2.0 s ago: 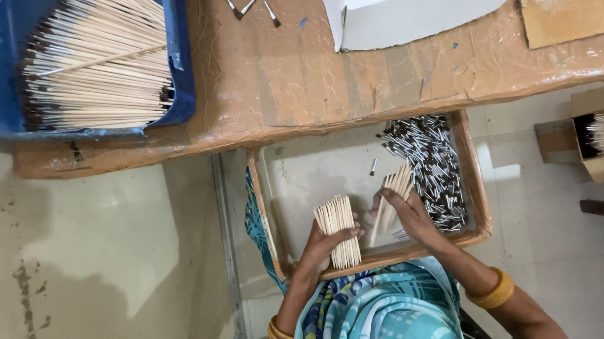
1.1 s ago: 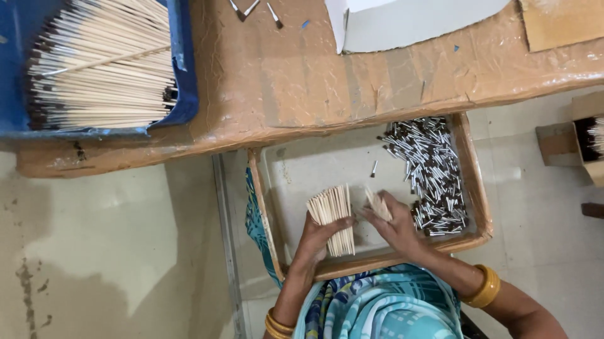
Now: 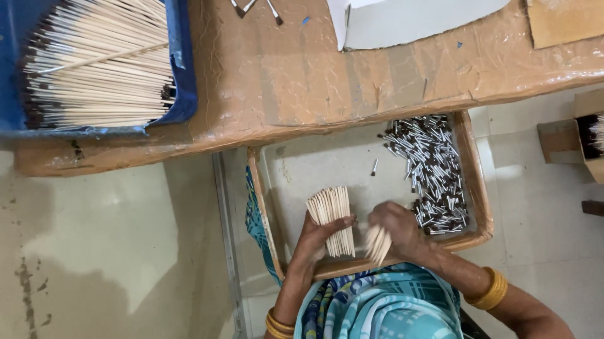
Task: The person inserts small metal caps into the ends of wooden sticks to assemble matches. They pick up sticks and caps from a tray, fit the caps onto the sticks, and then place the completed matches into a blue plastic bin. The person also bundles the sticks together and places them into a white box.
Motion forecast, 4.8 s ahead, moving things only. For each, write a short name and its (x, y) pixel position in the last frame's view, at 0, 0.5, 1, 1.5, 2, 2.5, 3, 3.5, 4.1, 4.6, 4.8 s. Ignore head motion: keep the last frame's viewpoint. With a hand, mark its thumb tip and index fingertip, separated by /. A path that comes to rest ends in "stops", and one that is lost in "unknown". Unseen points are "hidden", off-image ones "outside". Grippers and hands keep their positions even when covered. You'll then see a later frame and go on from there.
bundle of wooden sticks: (335, 221) (336, 223) (337, 224) (336, 229) (337, 225) (341, 225) (336, 225) (348, 228) (342, 227) stops
bundle of wooden sticks: (380, 239) (387, 200) (374, 208) (390, 207) (376, 245) (383, 205) (381, 246) (381, 208) (384, 239) (375, 246) (375, 210)
left hand: (349, 220)/(343, 204) (351, 221)/(345, 205) (351, 222)/(347, 209) (351, 228)/(347, 211) (347, 224)/(342, 209) (356, 223)/(351, 207) (350, 220)/(349, 209) (363, 228)/(361, 208) (357, 227)/(353, 215) (350, 224)/(342, 209) (355, 225)/(349, 210)
right hand: (373, 226)/(372, 218) (372, 206)/(368, 209) (363, 214)/(367, 208) (383, 216)/(378, 210) (370, 243)/(352, 235) (368, 210)/(367, 209) (366, 243)/(359, 235) (367, 216)/(363, 216) (371, 247)/(370, 223) (370, 254)/(357, 236) (360, 218)/(365, 204)

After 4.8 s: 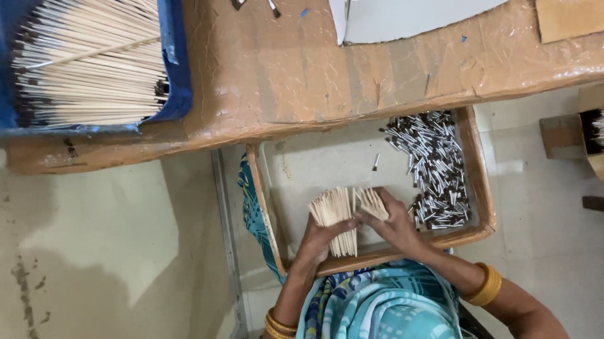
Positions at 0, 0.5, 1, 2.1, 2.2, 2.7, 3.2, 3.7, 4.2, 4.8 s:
bundle of wooden sticks: (374, 206) (376, 237) (379, 241) (392, 205) (387, 201) (394, 202) (383, 224) (377, 203) (401, 199) (375, 240)
left hand: (353, 221)/(347, 206) (350, 220)/(348, 208) (348, 219)/(345, 207) (357, 218)/(354, 206) (362, 219)/(359, 205) (354, 214)/(350, 203) (353, 214)/(349, 203) (362, 218)/(356, 204) (352, 218)/(350, 205) (353, 218)/(349, 209)
right hand: (358, 214)/(364, 201) (364, 243)/(361, 223) (371, 241)/(355, 228) (375, 211)/(371, 204) (367, 212)/(370, 210) (380, 213)/(376, 210) (365, 225)/(374, 208) (358, 209)/(355, 206) (389, 198)/(381, 194) (376, 243)/(355, 232)

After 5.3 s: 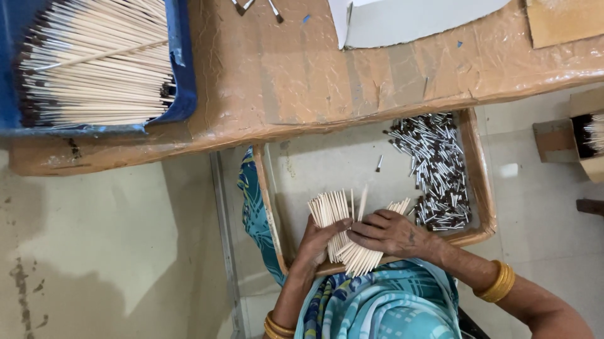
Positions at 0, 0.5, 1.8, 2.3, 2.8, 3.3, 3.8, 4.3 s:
bundle of wooden sticks: (373, 240) (377, 207) (380, 242) (374, 207) (389, 212) (396, 208) (375, 231) (363, 238)
right hand: (374, 245)/(350, 233) (361, 216)/(359, 212) (373, 233)/(358, 228) (358, 215)/(358, 211) (374, 220)/(372, 212) (385, 211)/(389, 191) (360, 241)/(360, 215) (365, 244)/(348, 234)

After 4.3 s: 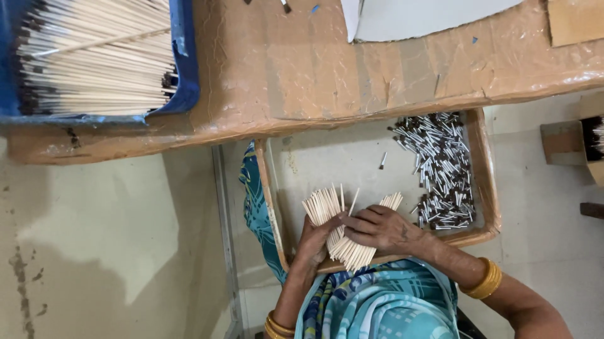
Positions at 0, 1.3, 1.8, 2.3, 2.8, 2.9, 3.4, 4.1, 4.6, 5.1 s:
bundle of wooden sticks: (328, 220) (339, 222) (341, 226) (338, 225) (338, 222) (336, 218) (331, 218) (330, 220) (326, 222) (338, 223)
bundle of wooden sticks: (364, 234) (371, 238) (380, 205) (389, 199) (379, 228) (374, 237) (368, 234) (367, 234) (378, 230) (370, 203)
left hand: (343, 217)/(341, 207) (350, 228)/(352, 208) (355, 231)/(356, 204) (353, 226)/(351, 209) (347, 226)/(354, 206) (346, 228)/(349, 207) (341, 227)/(344, 197) (336, 226)/(335, 208) (339, 226)/(347, 206) (355, 226)/(353, 204)
right hand: (366, 240)/(349, 230) (365, 244)/(359, 217) (364, 216)/(363, 208) (374, 207)/(376, 194) (368, 234)/(368, 214) (357, 248)/(354, 225) (365, 246)/(353, 223) (364, 250)/(350, 227) (372, 232)/(356, 222) (357, 214)/(356, 200)

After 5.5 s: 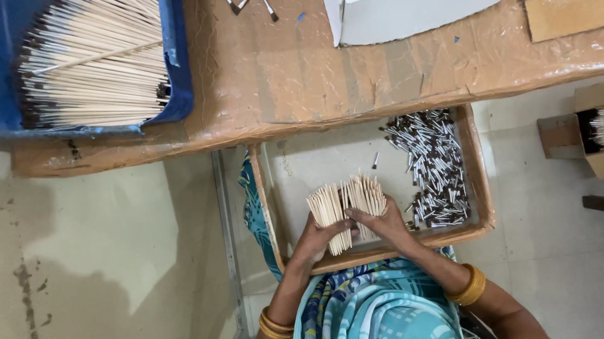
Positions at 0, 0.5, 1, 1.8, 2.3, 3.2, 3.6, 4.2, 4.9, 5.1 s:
bundle of wooden sticks: (365, 203) (383, 212) (365, 232) (379, 223) (380, 206) (385, 209) (365, 233) (376, 202) (365, 234) (367, 235)
left hand: (350, 222)/(348, 202) (342, 228)/(349, 209) (339, 226)/(347, 200) (345, 229)/(346, 208) (343, 228)/(348, 204) (343, 230)/(350, 205) (341, 235)/(346, 208) (346, 229)/(343, 200) (340, 234)/(348, 210) (345, 231)/(350, 206)
right hand: (351, 212)/(351, 202) (371, 227)/(370, 211) (362, 235)/(349, 224) (365, 230)/(366, 213) (367, 218)/(364, 202) (367, 218)/(361, 207) (365, 239)/(350, 227) (361, 214)/(365, 200) (366, 241)/(350, 230) (357, 242)/(358, 208)

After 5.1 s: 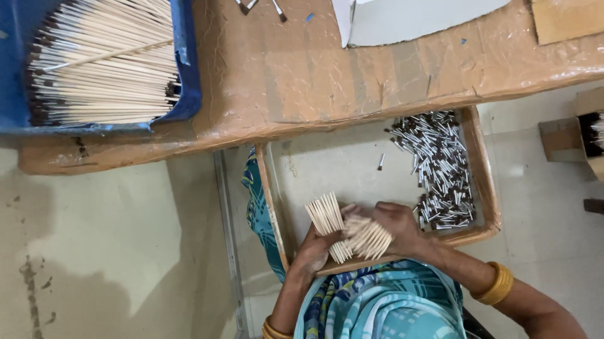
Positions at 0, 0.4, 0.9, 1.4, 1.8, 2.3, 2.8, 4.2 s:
bundle of wooden sticks: (369, 236) (359, 212) (357, 213) (378, 202) (369, 230) (368, 241) (364, 210) (365, 209)
right hand: (359, 243)/(360, 209) (343, 221)/(345, 208) (344, 220)/(345, 206) (363, 217)/(368, 195) (360, 245)/(361, 217) (364, 242)/(349, 232) (350, 220)/(350, 209) (352, 222)/(351, 211)

